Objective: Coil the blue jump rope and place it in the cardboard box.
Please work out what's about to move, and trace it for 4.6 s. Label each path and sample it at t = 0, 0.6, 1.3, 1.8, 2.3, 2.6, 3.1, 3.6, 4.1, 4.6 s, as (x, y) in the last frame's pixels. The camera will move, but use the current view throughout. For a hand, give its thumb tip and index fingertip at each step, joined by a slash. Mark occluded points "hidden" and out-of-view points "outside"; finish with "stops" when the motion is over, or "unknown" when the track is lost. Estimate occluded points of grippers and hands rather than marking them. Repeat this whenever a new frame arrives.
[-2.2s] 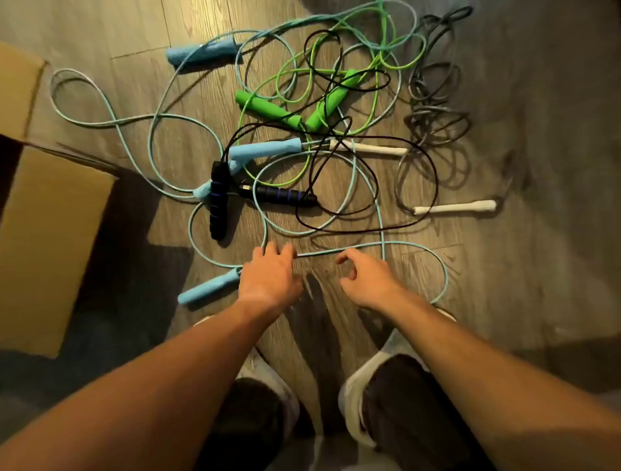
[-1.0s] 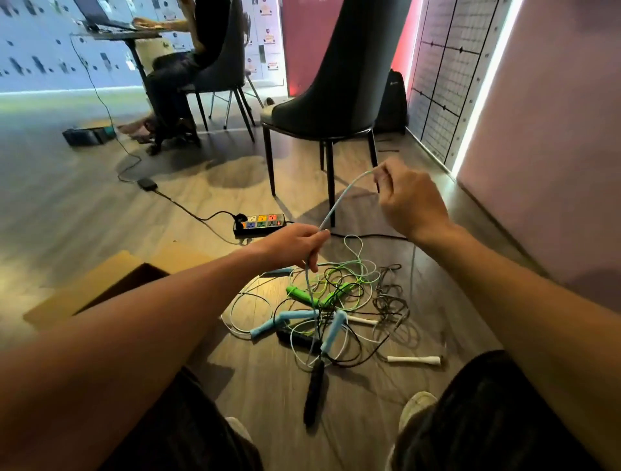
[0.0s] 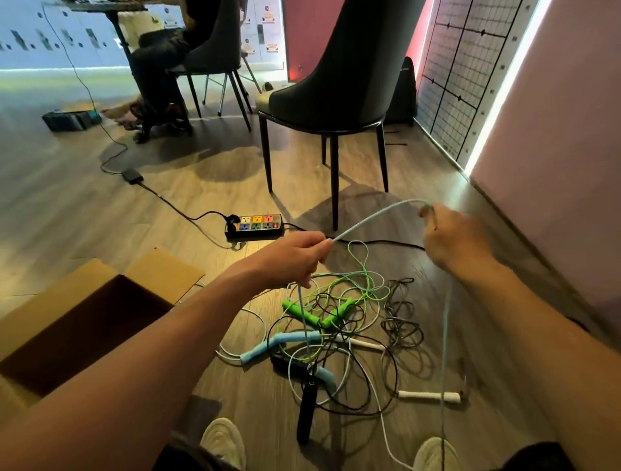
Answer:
light blue jump rope: (335, 243) (332, 261) (302, 250) (297, 282) (290, 223) (242, 214) (300, 266) (265, 208) (274, 232) (292, 233)
left hand: (332, 241)/(325, 263) (331, 265)/(317, 287) (321, 236)/(300, 264) (346, 234)/(334, 262) (267, 173)/(279, 180) (243, 183)/(237, 169) (322, 208)/(321, 266) (230, 167)/(250, 172) (299, 217)/(300, 237) (290, 182)/(310, 201)
right hand: (428, 208)/(423, 213) (454, 152)/(432, 167) (485, 168)/(461, 191) (366, 208)/(364, 214) (335, 266)/(350, 291) (330, 241)/(341, 270) (383, 192)/(373, 207) (309, 272)/(315, 297) (336, 221)/(334, 235) (343, 224)/(351, 256)

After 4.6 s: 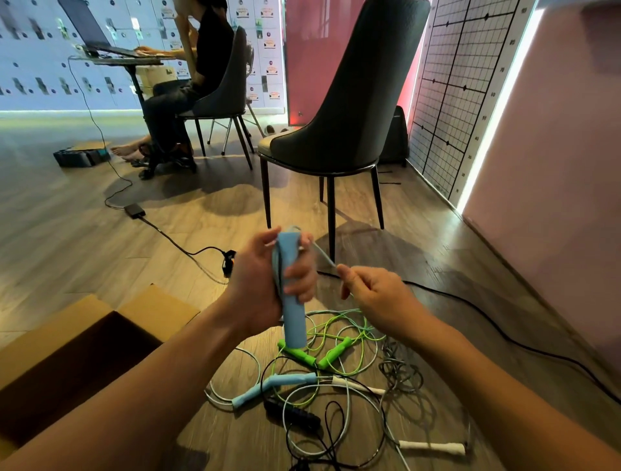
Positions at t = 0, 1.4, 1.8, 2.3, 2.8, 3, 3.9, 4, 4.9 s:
light blue jump rope: (289, 277) (289, 274) (236, 249) (294, 314) (259, 244) (228, 252) (288, 278) (274, 256) (290, 319)
left hand: (288, 229)/(306, 248) (284, 219)/(299, 234) (203, 217)/(220, 222) (318, 263)/(325, 312) (223, 207)/(252, 201) (184, 216)/(210, 208) (278, 209)/(297, 245) (247, 201)/(275, 217) (329, 255)/(318, 320)
right hand: (338, 267)/(345, 299) (339, 269)/(349, 297) (310, 317)/(340, 336) (334, 272)/(369, 286) (325, 321)/(346, 347) (314, 334)/(336, 363) (316, 297)/(335, 332) (323, 338)/(335, 353) (337, 271)/(371, 286)

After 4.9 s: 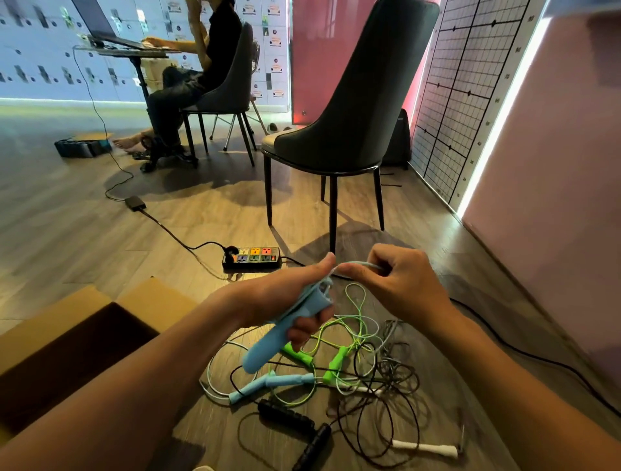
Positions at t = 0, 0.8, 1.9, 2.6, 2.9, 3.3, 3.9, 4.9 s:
light blue jump rope: (296, 313) (236, 242) (241, 245) (301, 292) (278, 243) (261, 259) (288, 281) (298, 322)
left hand: (336, 252)/(324, 315) (256, 219)/(265, 231) (240, 210)/(257, 223) (314, 229)/(324, 279) (246, 200)/(274, 207) (285, 237)/(285, 255) (301, 218)/(313, 261) (330, 273)/(326, 327)
right hand: (344, 267)/(376, 284) (308, 299)/(321, 322) (309, 311)/(324, 334) (346, 258)/(363, 291) (322, 296)/(340, 327) (304, 310)/(309, 324) (338, 288)/(361, 318) (355, 263)/(362, 279)

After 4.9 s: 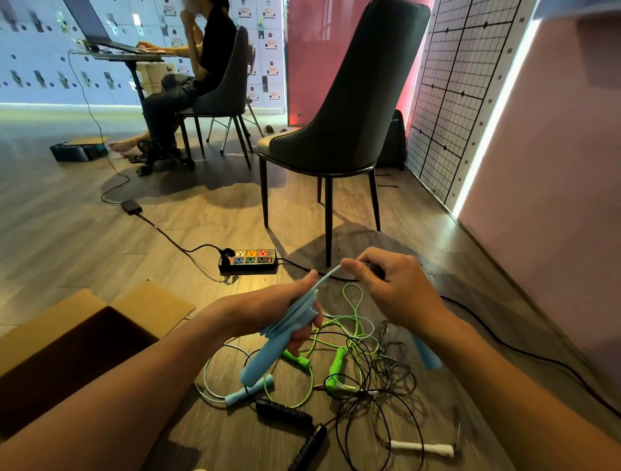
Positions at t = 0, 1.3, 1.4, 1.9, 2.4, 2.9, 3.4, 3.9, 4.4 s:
light blue jump rope: (289, 322) (271, 262) (277, 262) (293, 265) (246, 265) (147, 308) (104, 389) (113, 419) (109, 422)
left hand: (321, 273)/(317, 327) (270, 223)/(267, 242) (278, 226)/(274, 243) (290, 238)/(290, 259) (232, 229)/(239, 257) (127, 281)/(125, 307) (84, 370)/(87, 390) (102, 397)/(99, 425) (97, 395)/(97, 417)
right hand: (345, 263)/(353, 279) (323, 256)/(306, 284) (330, 240)/(307, 276) (315, 236)/(295, 255) (254, 244)/(247, 262) (129, 298)/(130, 293) (88, 378)/(94, 373) (105, 409)/(113, 404) (99, 405)/(105, 408)

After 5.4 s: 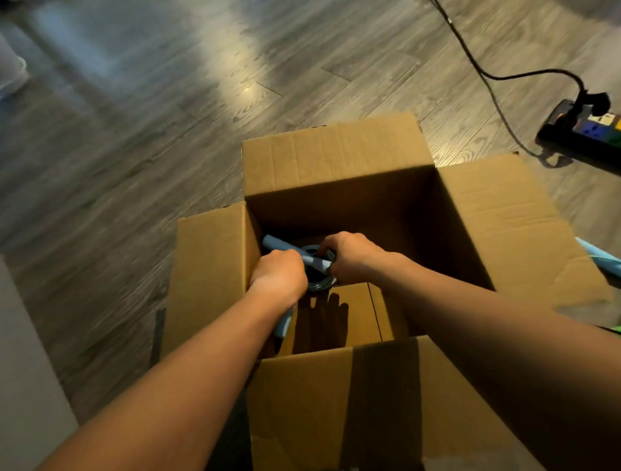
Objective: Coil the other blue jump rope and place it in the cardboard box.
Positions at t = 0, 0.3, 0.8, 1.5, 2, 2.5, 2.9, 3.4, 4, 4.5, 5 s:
light blue jump rope: (310, 267) (285, 250) (285, 250) (285, 250) (285, 250) (285, 250) hidden hidden hidden hidden hidden
light blue jump rope: (600, 258) (600, 258) outside hidden hidden hidden hidden hidden hidden hidden hidden
left hand: (295, 278)/(288, 269) (402, 260)/(387, 246) outside/(614, 390) outside unknown
right hand: (324, 268)/(318, 249) (418, 253)/(402, 242) outside outside unknown

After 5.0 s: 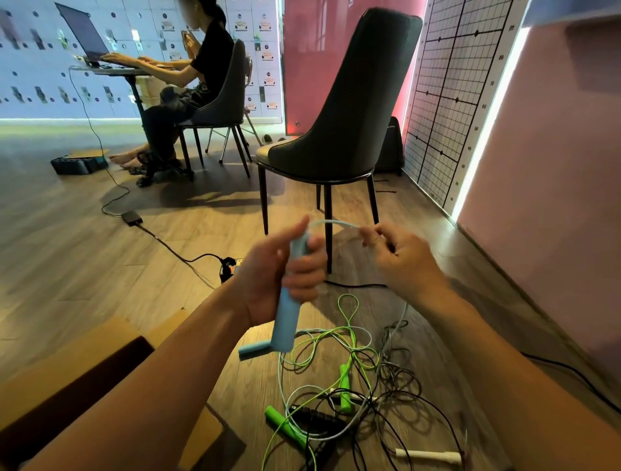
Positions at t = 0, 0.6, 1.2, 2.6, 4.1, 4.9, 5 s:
light blue jump rope: (293, 286) (236, 253) (288, 260) (252, 230) (237, 232) (289, 266) (272, 245)
left hand: (315, 221)/(317, 248) (217, 211)/(215, 204) (277, 202)/(297, 237) (225, 201)/(243, 195) (215, 205)/(226, 204) (282, 203)/(295, 243) (250, 192)/(274, 214)
right hand: (364, 228)/(363, 247) (330, 275)/(338, 297) (337, 240)/(347, 271) (323, 308)/(340, 336) (312, 314)/(333, 335) (325, 242)/(336, 293) (314, 269)/(322, 322)

